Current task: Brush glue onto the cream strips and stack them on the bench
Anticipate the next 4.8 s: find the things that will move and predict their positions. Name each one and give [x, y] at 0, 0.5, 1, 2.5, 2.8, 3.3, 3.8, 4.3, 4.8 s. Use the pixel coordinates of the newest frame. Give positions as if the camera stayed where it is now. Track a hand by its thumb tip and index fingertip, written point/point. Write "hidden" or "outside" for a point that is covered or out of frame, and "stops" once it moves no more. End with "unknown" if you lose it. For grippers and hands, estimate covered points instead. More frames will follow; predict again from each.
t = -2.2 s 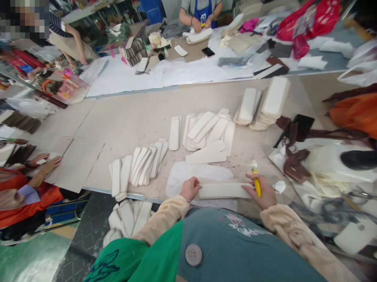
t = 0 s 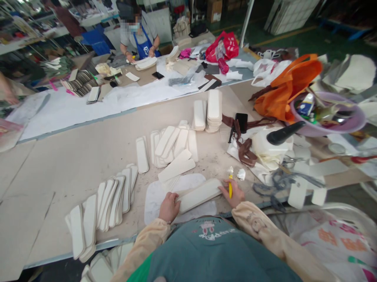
yellow-handled glue brush: [230, 186] [227, 176] [221, 159] [199, 155] [190, 156] [189, 157] [229, 191] [222, 204] [193, 203]
layered cream strip: [200, 195] [199, 196] [193, 192] [179, 186] [175, 186] [157, 183] [138, 153] [140, 155] [140, 155]
left hand: [178, 201]/[178, 198] [177, 206]/[178, 199] [181, 216]/[179, 209] [174, 212]/[181, 199] [172, 197]/[180, 197] [152, 188]/[159, 183] [139, 153]/[140, 154] [178, 207]/[172, 188] [185, 217]/[179, 198]

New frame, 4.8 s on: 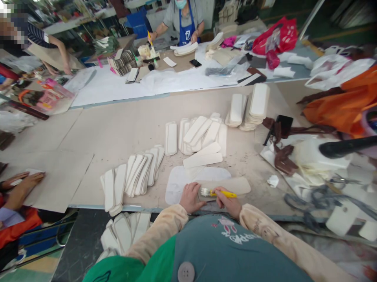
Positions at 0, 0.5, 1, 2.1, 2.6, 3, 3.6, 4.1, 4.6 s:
yellow-handled glue brush: [220, 193] [234, 191] [252, 194] [248, 195] [217, 201] [265, 193] [247, 195] [222, 200] [228, 201]
right hand: [216, 191]/[213, 194] [229, 188]/[226, 191] [244, 192]/[241, 192] [243, 194]/[241, 191] [215, 201]/[211, 200] [257, 189]/[253, 189] [241, 196]/[238, 190] [217, 200]/[213, 197] [226, 198]/[221, 198]

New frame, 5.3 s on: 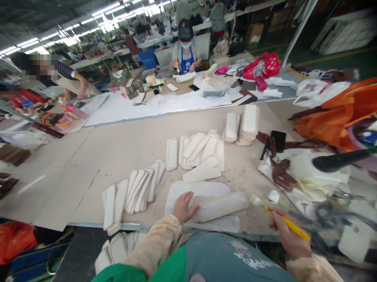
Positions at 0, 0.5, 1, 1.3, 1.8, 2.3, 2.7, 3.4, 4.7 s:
yellow-handled glue brush: [260, 224] [293, 230] [285, 224] [281, 219] [268, 199] [256, 178] [249, 184] [254, 203] [251, 202]
narrow cream strip: [201, 172] [203, 169] [202, 169] [201, 169] [221, 184] [220, 178] [217, 184] [223, 206] [221, 206]
narrow cream strip: hidden hidden hidden hidden [218, 170] [221, 168] [213, 181] stops
left hand: [196, 205]/[193, 191] [189, 180]/[185, 175] [187, 177]/[185, 177] [184, 177]/[185, 177] [199, 191]/[200, 193] [198, 185]/[197, 181] [196, 191]/[194, 192] [201, 210]/[199, 214] [199, 210]/[198, 213]

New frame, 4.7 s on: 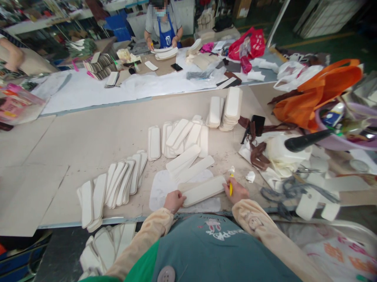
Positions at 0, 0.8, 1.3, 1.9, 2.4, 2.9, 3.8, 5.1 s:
yellow-handled glue brush: [231, 185] [224, 188] [235, 184] [233, 166] [222, 145] [225, 142] [227, 145] [252, 191]
wide beige backing strip: [203, 192] [203, 192] [205, 192] [200, 176] [193, 184] [197, 180] [198, 183] [152, 140]
narrow cream strip: [204, 191] [201, 192] [205, 191] [202, 173] [195, 182] [199, 178] [200, 182] [153, 140]
left hand: [183, 197]/[182, 200] [183, 197]/[182, 191] [184, 197]/[182, 190] [197, 188]/[196, 180] [190, 184]/[198, 186] [192, 206]/[201, 185] [193, 206]/[201, 193] [155, 140]/[153, 140]
right hand: [226, 184]/[227, 184] [219, 194]/[219, 188] [225, 183]/[231, 181] [212, 168]/[224, 162] [201, 148]/[214, 145] [208, 144]/[220, 141] [210, 145]/[220, 143] [242, 185]/[242, 183]

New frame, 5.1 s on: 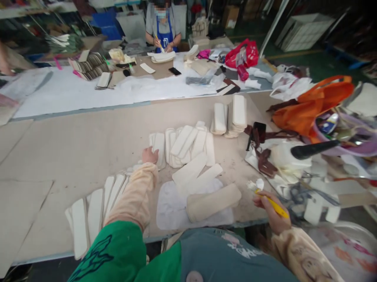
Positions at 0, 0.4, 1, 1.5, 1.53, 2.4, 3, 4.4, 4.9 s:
yellow-handled glue brush: [273, 204] [260, 210] [219, 215] [229, 206] [231, 205] [224, 215] [247, 203] [239, 206] [225, 213]
left hand: [160, 150]/[158, 149] [202, 219]/[195, 197] [202, 224]/[196, 204] stops
right hand: [262, 197]/[259, 194] [256, 206]/[247, 206] [214, 218]/[210, 216] [223, 207]/[220, 205] [225, 205]/[222, 204] [221, 216]/[216, 215] [243, 205]/[238, 199] [235, 206]/[231, 201] [220, 215]/[215, 212]

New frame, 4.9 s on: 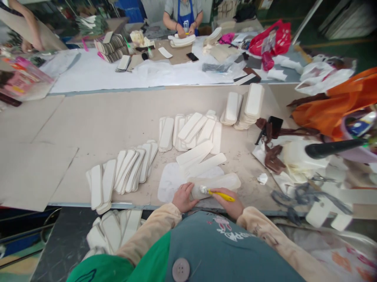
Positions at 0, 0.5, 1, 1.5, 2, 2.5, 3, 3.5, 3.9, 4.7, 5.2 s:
yellow-handled glue brush: [220, 194] [224, 192] [245, 191] [234, 199] [268, 200] [275, 204] [269, 185] [255, 191] [250, 185] [247, 184] [244, 182]
narrow cream strip: [206, 165] [206, 165] [206, 165] [206, 165] [206, 165] [209, 162] [227, 175] [217, 187] [215, 185] stops
left hand: [196, 202]/[194, 185] [196, 202]/[195, 185] [196, 200]/[195, 185] [196, 200]/[195, 185] [195, 177]/[194, 171] [198, 173]/[197, 168] [209, 181]/[205, 181] [195, 196]/[192, 194] [195, 191]/[190, 184] [194, 190]/[190, 186] [194, 191]/[190, 189]
right hand: [214, 195]/[210, 192] [216, 192]/[213, 190] [238, 189]/[235, 188] [233, 197]/[228, 192] [259, 198]/[257, 192] [267, 201]/[267, 192] [258, 185]/[264, 181] [242, 187]/[249, 187] [239, 182]/[244, 183] [238, 182]/[241, 183] [237, 181]/[239, 182]

